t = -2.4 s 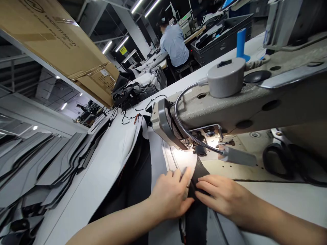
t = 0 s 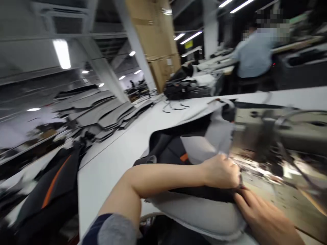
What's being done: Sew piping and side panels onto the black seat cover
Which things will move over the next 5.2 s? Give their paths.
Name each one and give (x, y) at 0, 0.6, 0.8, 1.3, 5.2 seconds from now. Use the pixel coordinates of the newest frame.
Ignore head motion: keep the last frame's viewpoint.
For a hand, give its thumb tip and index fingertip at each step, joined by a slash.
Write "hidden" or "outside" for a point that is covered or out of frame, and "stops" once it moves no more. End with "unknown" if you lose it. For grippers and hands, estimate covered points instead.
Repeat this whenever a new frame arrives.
black and gray seat cover with orange stripe: (184, 160) (193, 155) (193, 156) (196, 155) (197, 149)
left hand: (231, 172)/(225, 175) (235, 177)/(231, 180) (235, 178)/(233, 180) (225, 169)/(232, 162) (240, 177)/(241, 181)

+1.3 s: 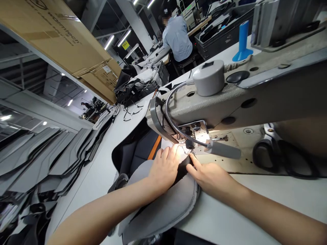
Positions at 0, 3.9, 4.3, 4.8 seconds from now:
left hand: (174, 161)/(179, 150) (183, 164)/(187, 166) (191, 180)/(195, 170) (187, 168)/(192, 152)
right hand: (201, 171)/(196, 170) (190, 192)/(176, 188) (183, 204)/(171, 187) (184, 188)/(178, 182)

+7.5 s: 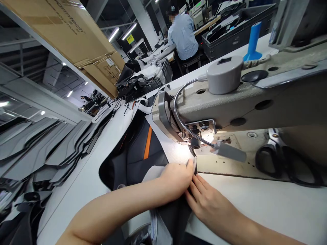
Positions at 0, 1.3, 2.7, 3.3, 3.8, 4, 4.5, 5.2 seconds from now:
black and gray seat cover with orange stripe: (146, 161) (140, 173) (140, 166) (142, 166) (144, 158) (145, 156) (145, 155) (148, 145)
left hand: (184, 172)/(190, 161) (161, 203)/(159, 178) (179, 176)/(183, 171) (179, 179)/(188, 175) (181, 161)/(187, 156) (181, 163)/(189, 156) (181, 178)/(190, 174) (185, 160)/(189, 160)
right hand: (194, 201)/(185, 188) (196, 199)/(181, 182) (174, 232)/(164, 213) (176, 233)/(162, 218) unknown

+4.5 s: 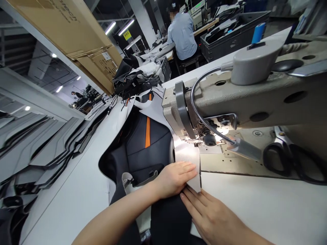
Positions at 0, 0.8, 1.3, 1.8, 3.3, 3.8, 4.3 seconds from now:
black and gray seat cover with orange stripe: (148, 153) (149, 143) (149, 135) hidden hidden (142, 210) (138, 215)
left hand: (187, 177)/(196, 173) (190, 158)/(193, 158) (190, 141)/(191, 140) unknown
right hand: (194, 217)/(181, 197) (197, 189)/(188, 178) (196, 184)/(187, 174) (199, 187)/(187, 178) (192, 180)/(183, 176) (194, 172)/(184, 166) (199, 178)/(186, 170)

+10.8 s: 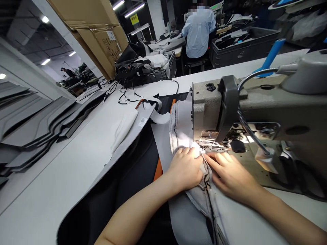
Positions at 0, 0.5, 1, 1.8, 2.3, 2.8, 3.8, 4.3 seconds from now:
black and gray seat cover with orange stripe: (152, 185) (155, 180) (155, 177) (155, 170) (151, 168) (149, 176) (150, 160) (151, 154)
white piping strip with blue lines: (222, 211) (226, 209) (228, 205) (228, 205) (229, 199) (233, 203) (225, 219) (235, 228)
left hand: (198, 167)/(200, 162) (201, 161)/(201, 156) (201, 164)/(200, 167) (202, 162)/(197, 167) (206, 156)/(201, 161) (216, 171)/(204, 161) (204, 201)/(196, 158) (180, 157)/(186, 162)
right hand: (213, 171)/(203, 157) (213, 160)/(203, 152) (215, 163)/(210, 160) (212, 167)/(204, 159) (212, 163)/(214, 167) (217, 161)/(208, 157) (210, 194)/(195, 190) (201, 183)/(196, 187)

